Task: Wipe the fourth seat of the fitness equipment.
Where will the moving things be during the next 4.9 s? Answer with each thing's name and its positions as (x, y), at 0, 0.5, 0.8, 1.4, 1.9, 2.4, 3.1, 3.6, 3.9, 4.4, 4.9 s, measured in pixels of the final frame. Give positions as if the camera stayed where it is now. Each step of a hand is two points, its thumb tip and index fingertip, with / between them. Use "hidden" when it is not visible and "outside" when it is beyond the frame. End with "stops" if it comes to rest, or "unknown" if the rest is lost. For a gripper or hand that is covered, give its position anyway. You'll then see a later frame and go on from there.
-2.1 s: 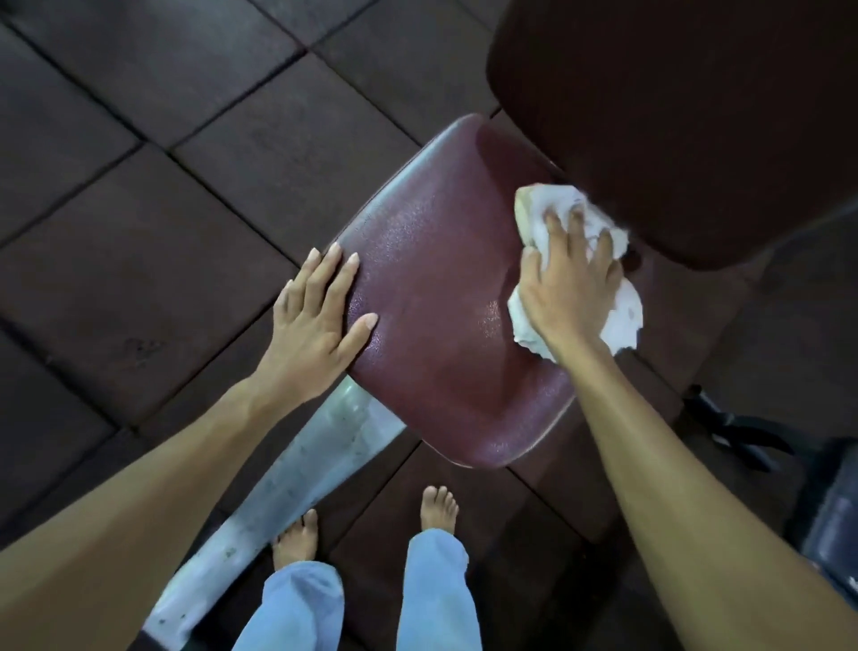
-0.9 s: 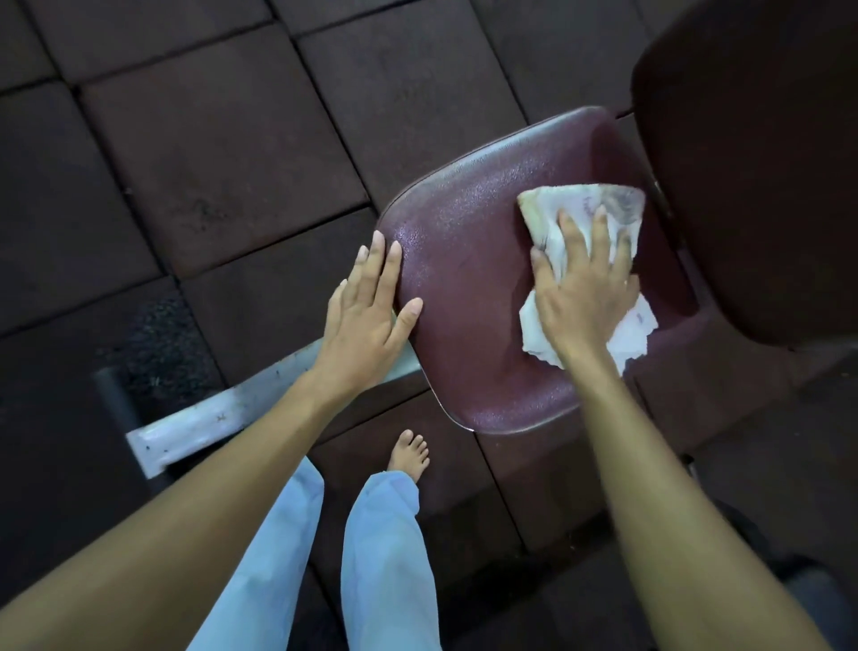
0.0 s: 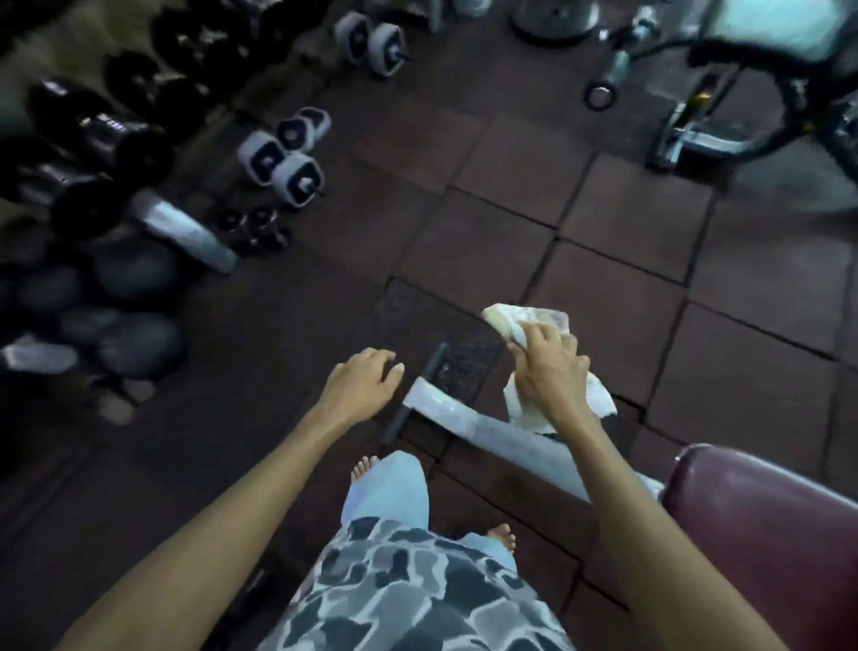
white printed towel: (543, 368) (382, 246) (381, 154) outside outside outside outside (845, 13) (819, 38) (823, 29) (834, 22)
left hand: (399, 364)/(391, 355) (266, 226)/(269, 227) (278, 134)/(284, 143) outside outside outside outside (776, 7)/(767, 12) (777, 18)/(773, 14) stops
right hand: (512, 341)/(521, 329) (360, 224)/(372, 228) (362, 129)/(374, 133) outside outside outside outside (838, 4)/(844, 7) (802, 33)/(809, 30) (805, 24)/(816, 16) (818, 11)/(827, 7)

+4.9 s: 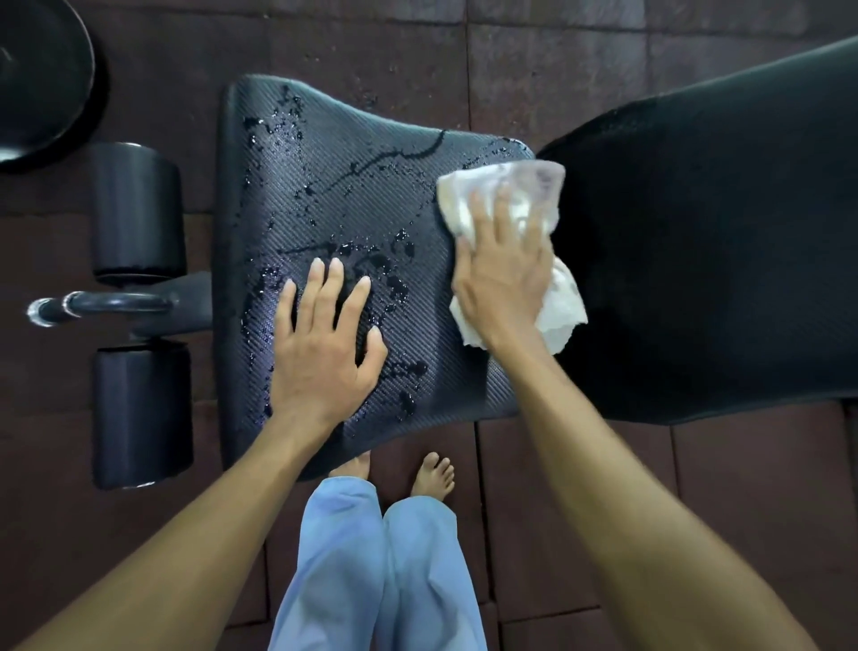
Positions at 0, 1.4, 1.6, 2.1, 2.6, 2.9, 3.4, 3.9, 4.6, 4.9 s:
white printed towel: (509, 255) (497, 239) (508, 170) (497, 194) (461, 218) (425, 195) (362, 157) (327, 115) (285, 205) (348, 208)
left hand: (369, 323)/(354, 272) (361, 324)/(347, 269) (363, 323)/(346, 270) (364, 323)/(347, 271) (369, 327)/(347, 273) (376, 334)/(351, 275) (255, 261)/(210, 228) (250, 262)/(212, 227) (259, 378)/(218, 348) (257, 397)/(219, 367)
right hand: (462, 233)/(478, 191) (465, 249)/(467, 210) (470, 129)/(487, 96) (450, 193)/(466, 147) (423, 237)/(423, 190) (367, 200)/(383, 150) (293, 131)/(321, 81) (267, 85)/(277, 41) (239, 232)/(214, 194) (303, 220)/(282, 177)

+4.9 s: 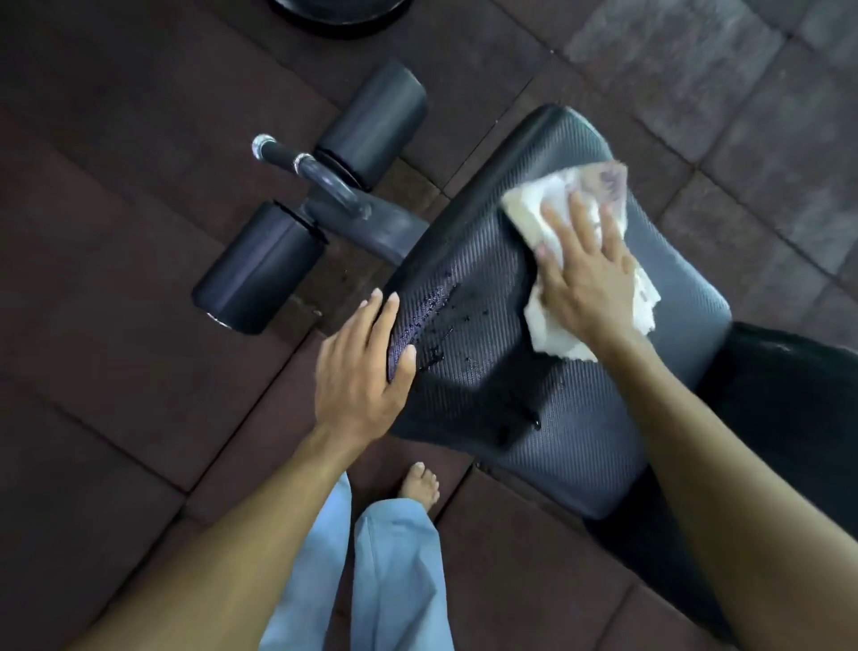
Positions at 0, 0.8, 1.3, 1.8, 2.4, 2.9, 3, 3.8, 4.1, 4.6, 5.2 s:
white printed towel: (581, 260) (476, 254) (494, 246) (556, 330) (573, 399) (514, 411) (474, 410) (473, 422) (403, 365) (411, 375) (552, 391)
left hand: (407, 343)/(389, 296) (380, 343)/(374, 308) (356, 378)/(345, 339) (357, 379)/(347, 338) (464, 262)/(476, 237) (492, 236)/(529, 205) (491, 235)/(528, 203) (493, 230)/(529, 200) (492, 233)/(525, 203) stops
right hand: (542, 243)/(548, 200) (419, 248)/(423, 217) (440, 224)/(449, 195) (514, 311)/(532, 270) (528, 379)/(556, 343) (498, 374)/(536, 365) (442, 380)/(484, 359) (455, 401)/(492, 381) (350, 362)/(382, 327) (368, 382)/(390, 345) (524, 363)/(555, 347)

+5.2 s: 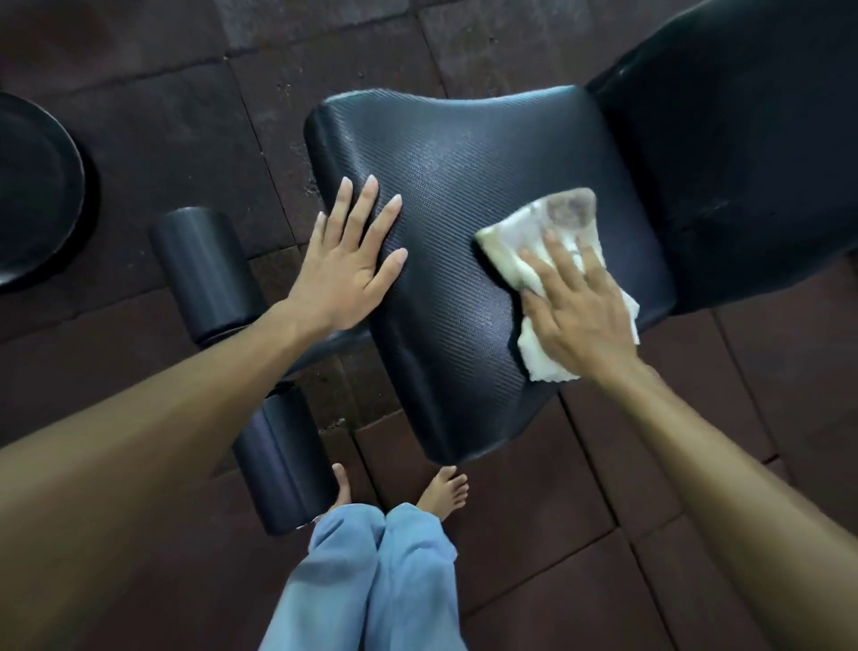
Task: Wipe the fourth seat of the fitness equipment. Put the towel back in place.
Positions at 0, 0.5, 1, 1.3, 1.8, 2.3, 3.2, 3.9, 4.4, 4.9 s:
white printed towel: (560, 282) (543, 296) (478, 223) (562, 168) (476, 230) (436, 289) (447, 407) hidden hidden hidden
left hand: (397, 251)/(390, 197) (399, 252)/(390, 198) (348, 174)/(329, 119) (348, 175)/(332, 122) (418, 371)/(371, 334) (442, 426)/(399, 403) outside/(266, 606) unknown
right hand: (525, 290)/(524, 254) (504, 302)/(503, 268) (448, 236)/(437, 197) (535, 133)/(545, 109) (450, 236)/(430, 206) (452, 330)/(409, 314) (414, 408)/(365, 374) unknown

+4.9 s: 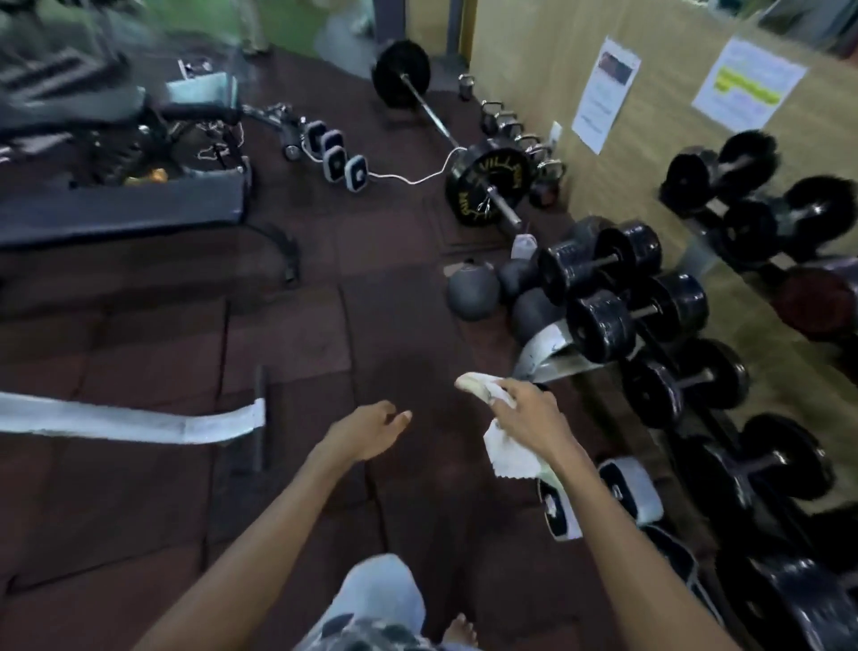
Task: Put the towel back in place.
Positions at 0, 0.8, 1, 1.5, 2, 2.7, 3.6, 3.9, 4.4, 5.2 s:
white printed towel: (507, 427) (439, 182) (430, 168) (412, 93) (399, 46) (393, 2) outside outside outside outside
left hand: (408, 413)/(390, 412) (371, 176)/(361, 188) (368, 164)/(361, 181) (368, 84)/(361, 99) (361, 41)/(358, 55) outside/(357, 5) outside outside outside outside
right hand: (494, 397)/(483, 389) (429, 162)/(423, 166) (418, 151)/(415, 157) (403, 81)/(400, 85) (391, 34)/(390, 43) outside outside outside outside outside

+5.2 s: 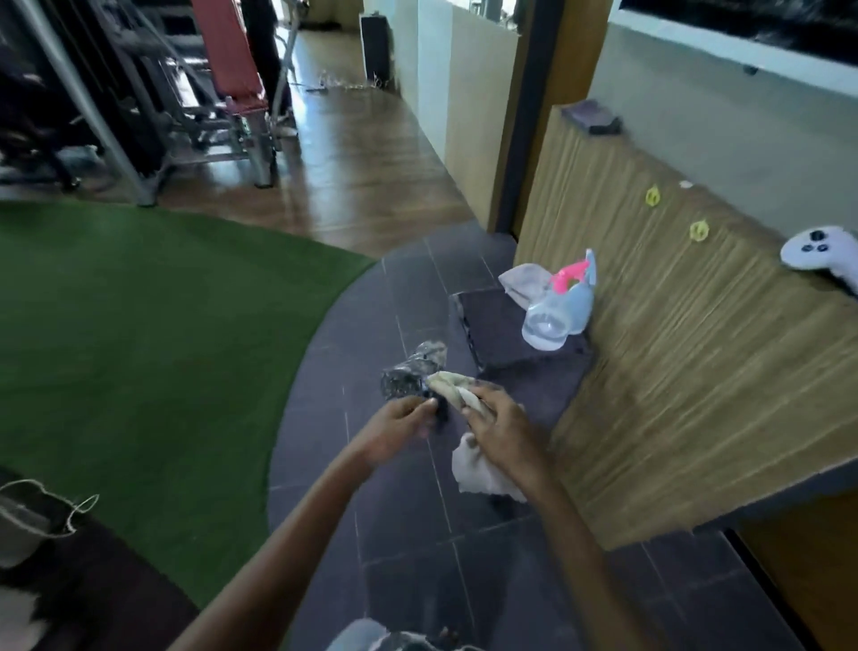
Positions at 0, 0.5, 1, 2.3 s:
white printed towel: (476, 436) (438, 248) (453, 215) (485, 271)
left hand: (431, 405)/(436, 420) (424, 233)/(430, 235) (442, 192)/(443, 199) (491, 264)/(500, 267)
right hand: (462, 408)/(459, 393) (454, 236)/(457, 227) (464, 204)/(480, 208) (494, 268)/(507, 279)

